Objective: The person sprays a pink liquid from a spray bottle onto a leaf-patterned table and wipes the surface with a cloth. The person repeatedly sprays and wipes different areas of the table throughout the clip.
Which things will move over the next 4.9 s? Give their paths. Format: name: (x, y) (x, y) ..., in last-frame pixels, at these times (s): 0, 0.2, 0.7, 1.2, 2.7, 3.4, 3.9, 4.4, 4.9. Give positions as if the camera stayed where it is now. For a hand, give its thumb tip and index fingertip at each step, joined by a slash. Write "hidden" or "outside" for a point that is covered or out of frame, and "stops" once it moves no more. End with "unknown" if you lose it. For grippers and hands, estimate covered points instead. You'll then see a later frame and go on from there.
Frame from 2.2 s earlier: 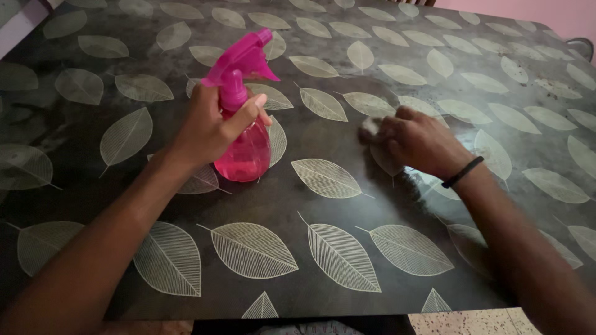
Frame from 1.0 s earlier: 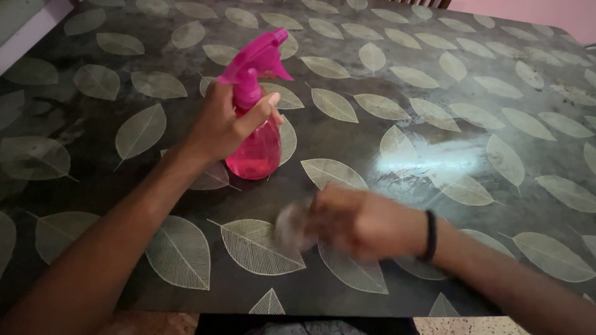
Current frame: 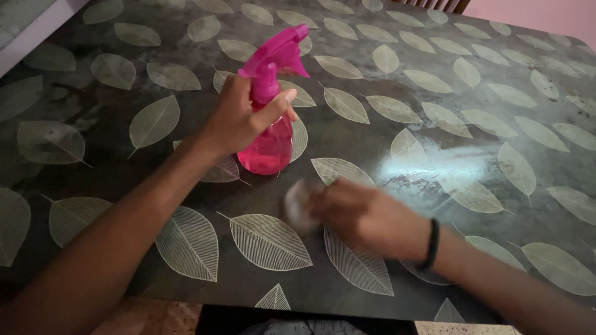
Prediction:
pink spray bottle: (265, 114) (265, 113) (267, 113) (263, 145) (242, 122) stops
small grey wiping cloth: (301, 205) (285, 258) (284, 253) (363, 151) (298, 238) (278, 259) (291, 211) (323, 186) (320, 182)
left hand: (290, 97)/(291, 87) (292, 96)/(290, 89) (291, 97)/(289, 95) (320, 110)/(337, 119) (268, 57)/(277, 94) (272, 60)/(281, 92) (272, 59)/(279, 94) (273, 60)/(280, 99) (275, 63)/(281, 102)
right hand: (336, 230)/(314, 219) (329, 269)/(306, 259) (336, 270)/(303, 255) (387, 161)/(368, 155) (342, 258)/(320, 255) (327, 281)/(297, 265) (327, 237)/(304, 221) (353, 199)/(327, 187) (346, 196)/(328, 184)

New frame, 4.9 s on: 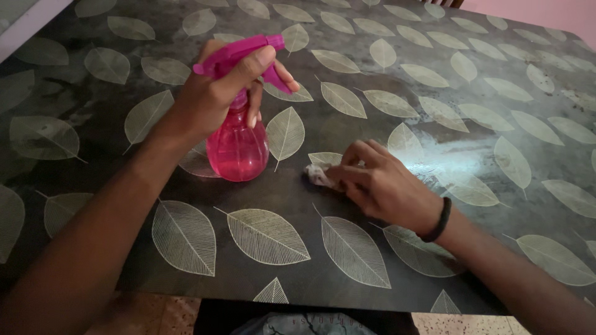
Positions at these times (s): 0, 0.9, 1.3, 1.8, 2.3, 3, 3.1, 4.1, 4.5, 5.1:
pink spray bottle: (238, 118) (239, 117) (239, 117) (239, 119) (241, 115) (269, 163) (269, 159) (304, 134) stops
small grey wiping cloth: (319, 176) (286, 225) (331, 149) (301, 196) (282, 255) (435, 152) (456, 152) (394, 203) (369, 182) (400, 176)
left hand: (269, 54)/(276, 95) (269, 55)/(282, 79) (269, 53)/(285, 77) (270, 56)/(285, 79) (269, 53)/(282, 82) (374, 196)/(341, 193) (373, 194)/(343, 182) (328, 127)/(336, 122) (321, 132)/(330, 127) (328, 127)/(331, 128)
right hand: (344, 190)/(326, 178) (329, 246)/(300, 230) (351, 169)/(334, 151) (334, 214)/(310, 200) (333, 264)/(301, 250) (457, 170)/(443, 152) (470, 170)/(457, 153) (415, 232)/(396, 206) (369, 220)/(360, 185) (411, 201)/(394, 173)

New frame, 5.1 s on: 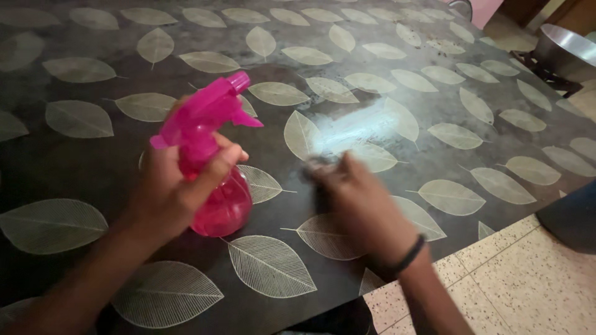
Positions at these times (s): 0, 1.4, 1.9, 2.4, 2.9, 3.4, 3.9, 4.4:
pink spray bottle: (210, 164) (213, 178) (211, 175) (206, 178) stops
small grey wiping cloth: (317, 169) (352, 215) (391, 182) (339, 214) (275, 238) (346, 172) (355, 160) (260, 252)
left hand: (234, 151)/(237, 149) (228, 110)/(248, 143) (225, 131)/(247, 147) (222, 138)/(249, 147) (211, 132)/(238, 134) (213, 127)/(242, 133) (214, 129)/(244, 131) (211, 133)/(238, 138)
right hand: (333, 188)/(310, 168) (373, 238)/(351, 217) (402, 201)/(391, 186) (353, 235)/(339, 215) (309, 260)/(284, 242) (347, 189)/(339, 177) (361, 172)/(354, 172) (296, 266)/(268, 256)

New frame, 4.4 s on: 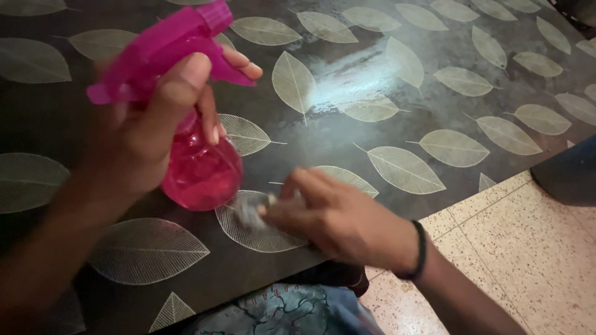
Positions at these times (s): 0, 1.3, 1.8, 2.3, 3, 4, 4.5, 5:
small grey wiping cloth: (254, 211) (280, 244) (283, 143) (396, 113) (440, 126) (341, 143) (422, 142) (404, 172)
right hand: (293, 228)/(263, 216) (321, 255)/(290, 241) (296, 172)/(278, 146) (401, 122)/(395, 115) (440, 137)/(436, 130) (350, 163)/(336, 144) (428, 158)/(422, 143) (415, 204)/(401, 181)

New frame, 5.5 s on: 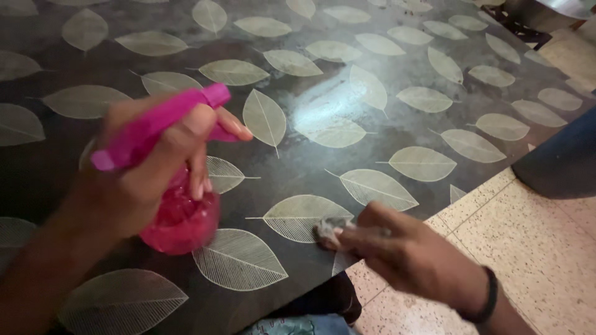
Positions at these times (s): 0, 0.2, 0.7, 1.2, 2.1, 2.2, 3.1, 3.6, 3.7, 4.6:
pink spray bottle: (170, 177) (176, 173) (171, 150) (181, 102) (197, 87) (190, 79) (169, 75) stops
small grey wiping cloth: (332, 233) (371, 147) (360, 86) (310, 62) (320, 55) (313, 53) (239, 76) (251, 57) (242, 63) (299, 67)
left hand: (205, 121)/(233, 113) (216, 97)/(244, 139) (270, 85)/(223, 117) (243, 21)/(224, 60) outside/(231, 34) outside/(212, 20) (193, 104)/(167, 68) stops
right hand: (359, 251)/(335, 229) (385, 165)/(366, 155) (373, 94)/(370, 93) (317, 65)/(315, 69) (326, 56)/(326, 62) (313, 53)/(322, 63) (266, 81)/(246, 77) (270, 72)/(257, 61) (263, 74)/(247, 64) (311, 64)/(301, 69)

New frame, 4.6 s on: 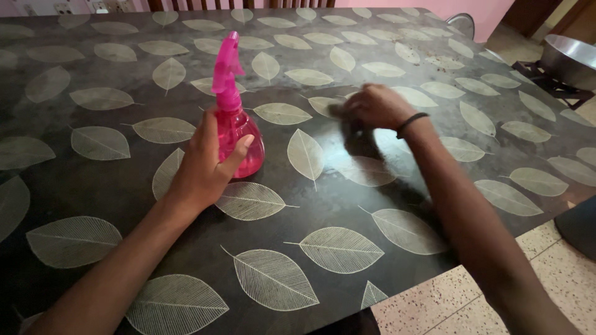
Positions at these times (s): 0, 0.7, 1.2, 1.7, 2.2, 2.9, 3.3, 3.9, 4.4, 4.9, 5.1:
small grey wiping cloth: (338, 110) (321, 110) (312, 110) (381, 108) (370, 119) (307, 137) (353, 97) (350, 103) (287, 126) (384, 95) (347, 101)
right hand: (350, 108)/(340, 112) (338, 110)/(330, 109) (324, 118)/(321, 119) (386, 114)/(393, 110) (371, 119)/(383, 117) (327, 135)/(320, 129) (353, 96)/(356, 104) (363, 101)/(356, 102) (313, 137)/(300, 133) (386, 100)/(391, 98) (356, 109)/(351, 103)

